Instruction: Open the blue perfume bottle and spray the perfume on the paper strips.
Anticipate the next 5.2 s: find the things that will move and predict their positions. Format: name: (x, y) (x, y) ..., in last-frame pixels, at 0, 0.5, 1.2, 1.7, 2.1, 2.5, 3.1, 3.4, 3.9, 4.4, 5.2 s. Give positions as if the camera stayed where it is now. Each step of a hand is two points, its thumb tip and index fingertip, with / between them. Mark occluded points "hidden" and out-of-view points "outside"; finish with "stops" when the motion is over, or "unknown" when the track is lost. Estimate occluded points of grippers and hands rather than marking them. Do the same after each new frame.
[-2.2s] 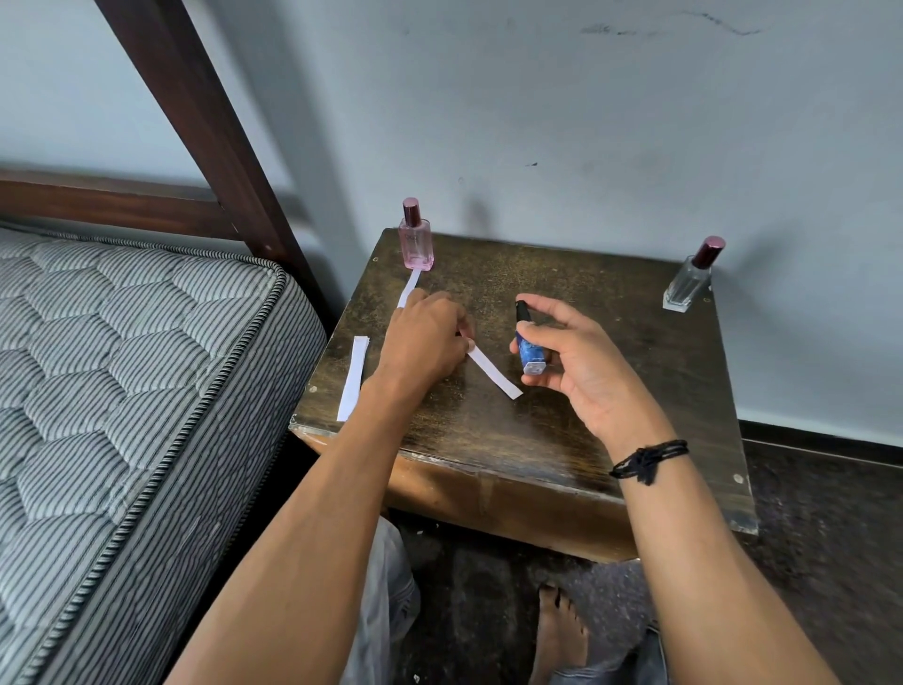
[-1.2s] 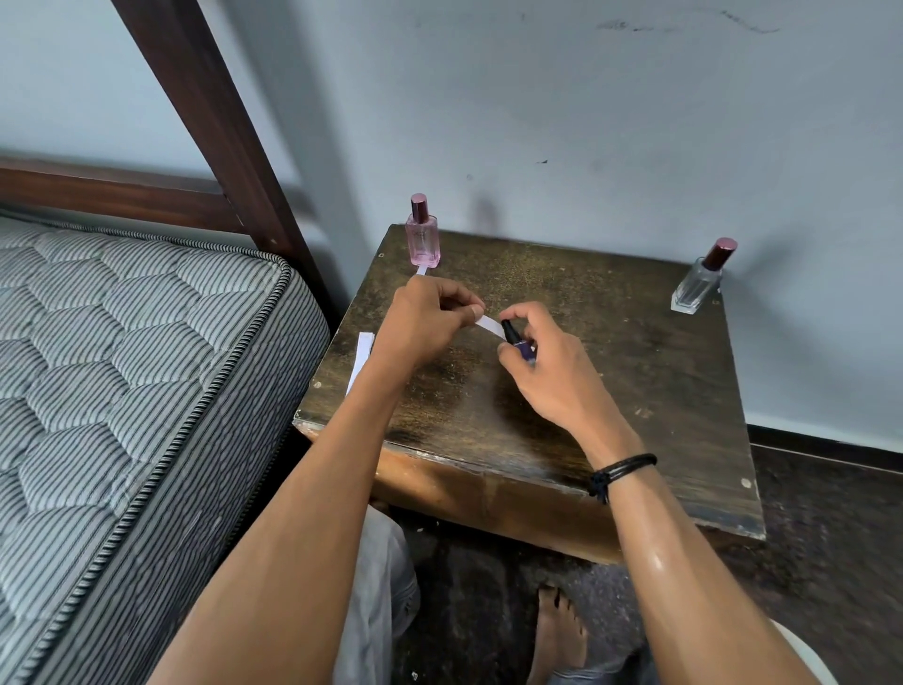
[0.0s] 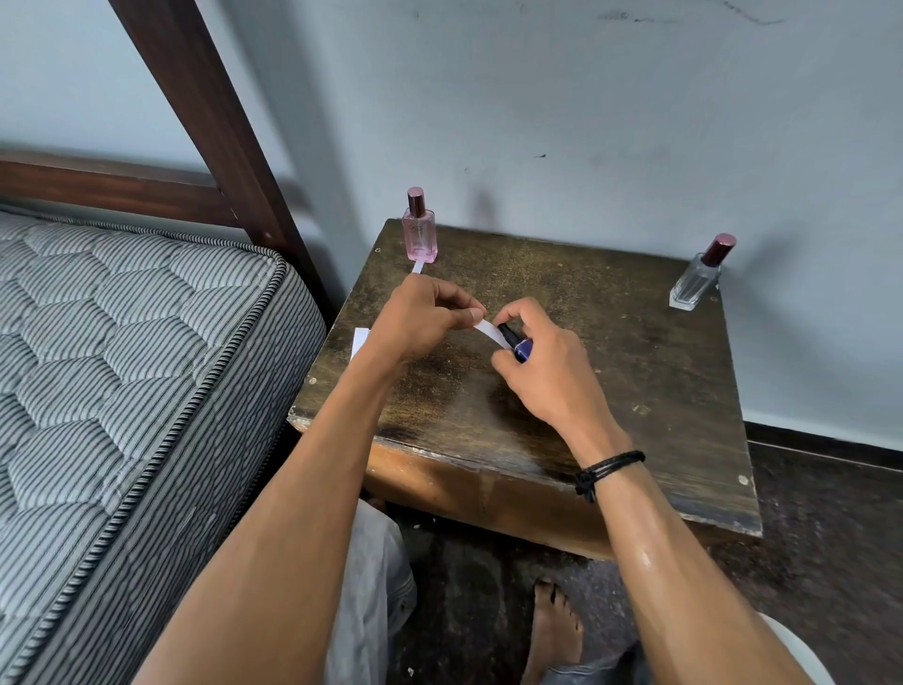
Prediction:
small blue perfume bottle: (521, 346) (523, 345) (531, 339) (553, 318) (553, 314) (554, 316) (561, 341) (558, 340) (560, 338) (562, 336) (553, 338)
white paper strip: (492, 333) (492, 333) (493, 332) (499, 350) (505, 359) (508, 350) (514, 365) stops
small clear bottle cap: hidden hidden (436, 338) (436, 338) (436, 338) (436, 338) (436, 338) (436, 338) (436, 338) (436, 338) (478, 299)
left hand: (478, 317)/(479, 314) (477, 316)/(478, 314) (475, 316)/(475, 315) (470, 318)/(475, 315) (480, 321)/(486, 321) (480, 312)/(489, 309) (491, 326)/(501, 318) (491, 325)/(502, 319) (491, 323)/(502, 316) (442, 308)/(459, 305) (476, 304)/(474, 288)
right hand: (495, 350)/(498, 321) (496, 346)/(499, 322) (506, 345)/(508, 311) (542, 317)/(534, 290) (541, 317)/(534, 293) (547, 319)/(538, 293) (544, 321)/(540, 292) (539, 323)/(542, 286) (533, 332)/(546, 294) (538, 329)/(552, 295) (526, 332)/(539, 305)

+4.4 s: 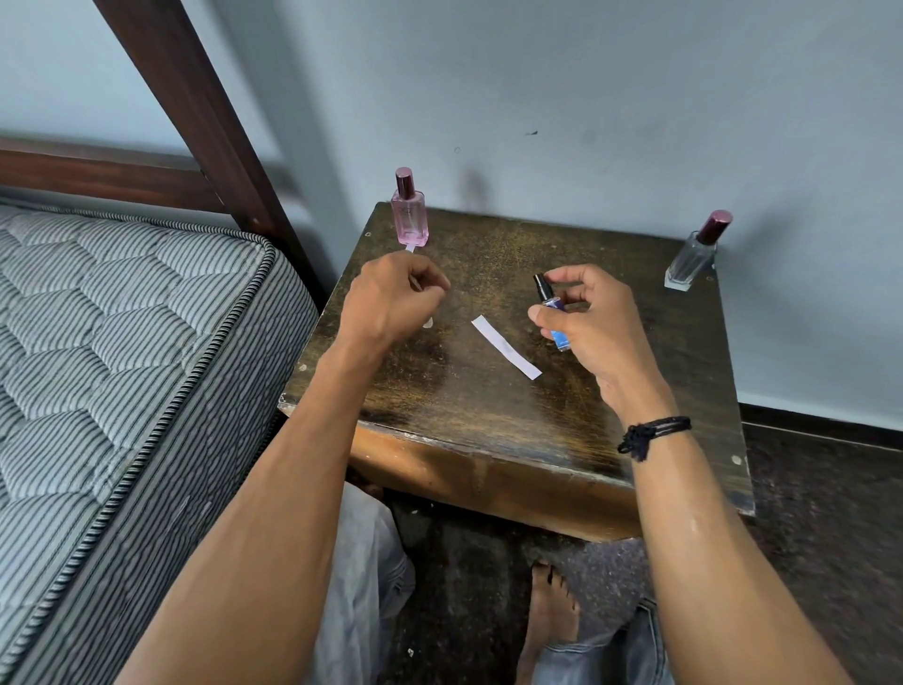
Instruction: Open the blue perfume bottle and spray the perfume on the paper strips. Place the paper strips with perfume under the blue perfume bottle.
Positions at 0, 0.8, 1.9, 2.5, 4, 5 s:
small blue perfume bottle: (555, 318) (545, 320) (527, 316) (531, 318) (451, 309) (450, 308)
small clear bottle cap: (427, 323) (469, 282) (499, 293) (507, 298) (450, 271) (449, 276)
left hand: (433, 292)/(450, 288) (467, 287)/(464, 270) (494, 300)/(494, 284) (502, 304)/(498, 290) (457, 285)/(456, 271) (422, 245)/(421, 236)
right hand: (530, 311)/(544, 277) (518, 315)/(531, 287) (505, 324)/(513, 297) (510, 330)/(528, 299) (508, 318)/(521, 300) (474, 316)/(475, 313)

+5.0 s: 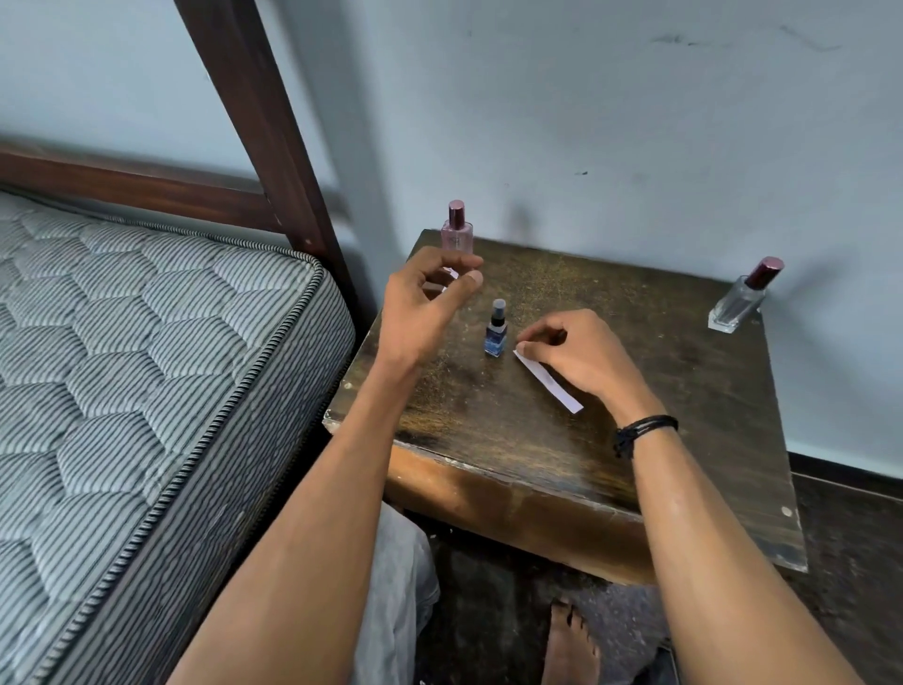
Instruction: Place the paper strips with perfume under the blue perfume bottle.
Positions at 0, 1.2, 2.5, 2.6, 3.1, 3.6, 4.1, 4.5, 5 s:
white paper strip: (549, 381) (643, 304) (639, 302) (633, 303) (631, 300) stops
left hand: (475, 276)/(475, 266) (601, 349)/(593, 337) (627, 351)/(632, 345) (620, 351)/(624, 345) (617, 349)/(620, 345) (617, 347)/(619, 345) (617, 349)/(620, 346) (616, 347)/(619, 345) (617, 342)/(619, 337)
right hand: (517, 345)/(518, 342) (662, 258)/(664, 252) (654, 260)/(666, 250) (653, 255)/(666, 246) (650, 253)/(667, 241) (657, 251)/(672, 238) (656, 251)/(671, 240) (654, 250)/(670, 240) (646, 256)/(665, 242)

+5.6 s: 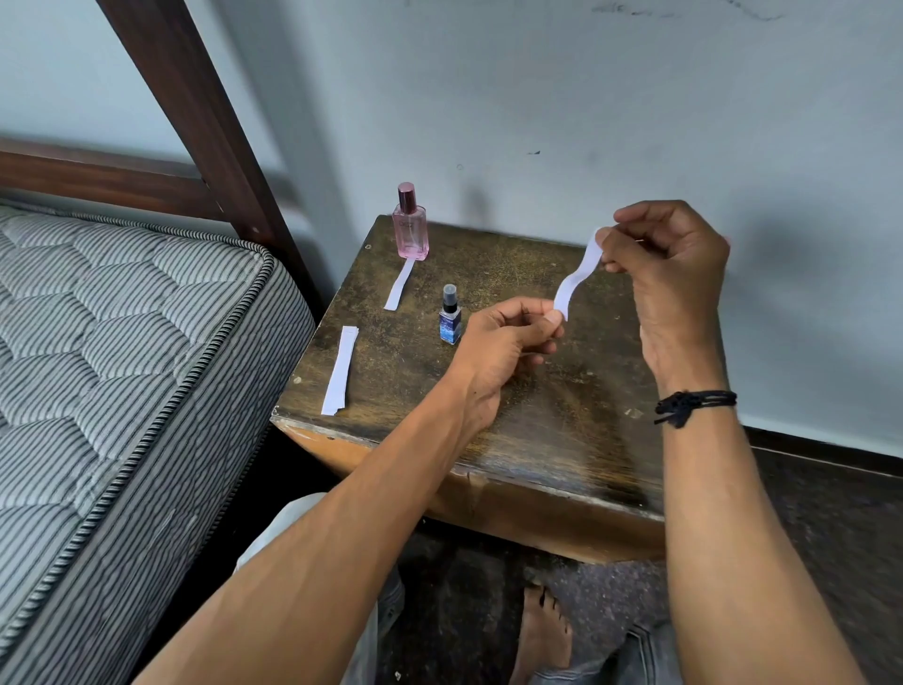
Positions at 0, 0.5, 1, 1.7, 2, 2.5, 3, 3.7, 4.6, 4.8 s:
white paper strip: (578, 275) (577, 275) (577, 284) (560, 309) (544, 319) (547, 309) (538, 300) (540, 288) (544, 309) (544, 309)
left hand: (561, 322)/(563, 315) (564, 322)/(566, 319) (559, 328)/(561, 328) (532, 346)/(536, 355) (528, 345)/(510, 351) (539, 337)/(524, 339) (527, 339)/(534, 314) (536, 302)/(546, 296) (405, 332)/(435, 308) (422, 332)/(449, 317)
right hand: (600, 236)/(617, 223) (593, 235)/(612, 223) (593, 244)/(611, 229) (573, 276)/(583, 261) (554, 296)/(558, 282) (558, 286)/(557, 276) (548, 278)/(546, 272) (552, 273)/(550, 267) (450, 348)/(467, 316) (449, 339)/(459, 316)

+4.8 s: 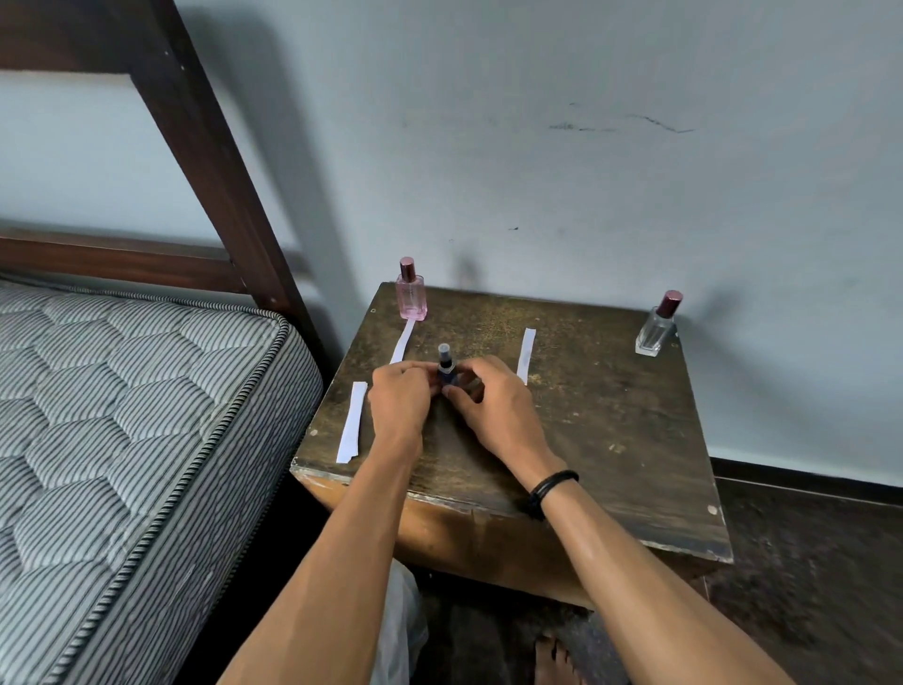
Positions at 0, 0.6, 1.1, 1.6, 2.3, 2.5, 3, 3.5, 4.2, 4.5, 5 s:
small blue perfume bottle: (447, 376) (516, 336) (536, 314) stops
small clear bottle cap: (444, 352) (519, 311) (541, 291) stops
left hand: (424, 384)/(447, 369) (507, 361)/(515, 334) (523, 339)/(535, 314) (524, 340)/(534, 313) (521, 341)/(528, 311) (525, 337)/(529, 311) (521, 339)/(526, 313) (506, 344)/(515, 317) (517, 366)/(528, 324) (520, 362)/(533, 313) (521, 363)/(541, 319)
right hand: (448, 389)/(456, 368) (521, 348)/(524, 331) (538, 326)/(542, 308) (537, 326)/(537, 309) (534, 324)/(533, 309) (531, 325)/(531, 309) (534, 327)/(532, 312) (549, 339)/(552, 304) (541, 329)/(541, 316) stops

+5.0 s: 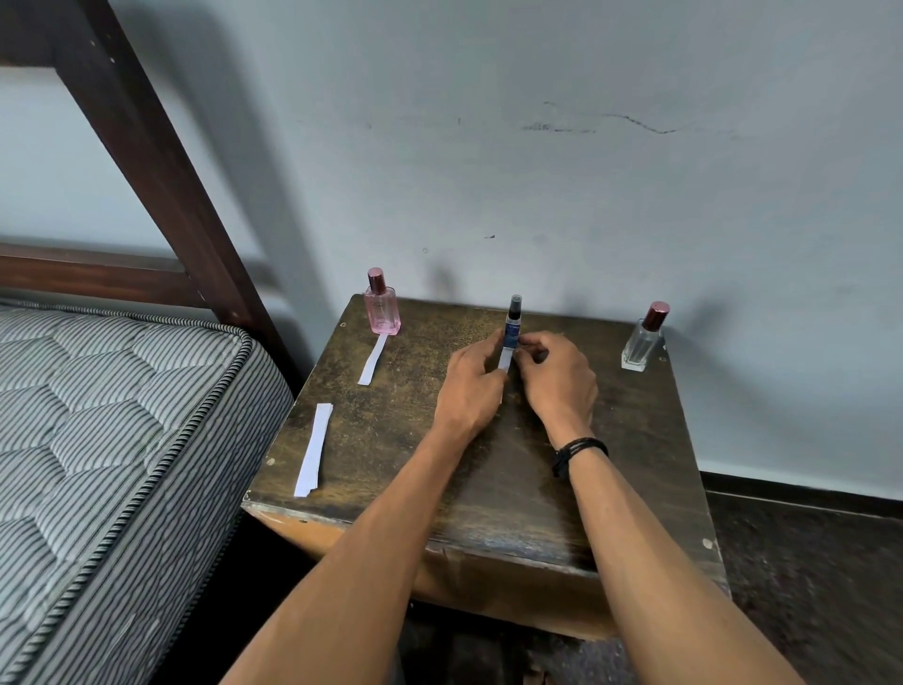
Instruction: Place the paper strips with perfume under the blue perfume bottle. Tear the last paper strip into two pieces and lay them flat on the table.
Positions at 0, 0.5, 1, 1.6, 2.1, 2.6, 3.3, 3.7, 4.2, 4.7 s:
white paper strip: (313, 449) (313, 449) (313, 449) (313, 449) (313, 449) (313, 449) (313, 449) (316, 447) (329, 438) (350, 419)
left hand: (499, 381)/(521, 333) (481, 374)/(484, 330) (466, 397)/(470, 360) (327, 402)/(336, 386) (278, 446)/(287, 412) (301, 452)/(305, 408) (307, 454)/(314, 408) (307, 452)/(316, 405) (307, 454)/(321, 399) (315, 417)/(326, 386)
right hand: (523, 344)/(521, 336) (528, 350)/(523, 341) (518, 385)/(509, 377) (461, 451)/(457, 447) (318, 504)/(309, 474) (314, 496)/(306, 466) (304, 490)/(308, 469) (312, 456)/(312, 458) (327, 439)/(329, 441) (343, 423)/(344, 421)

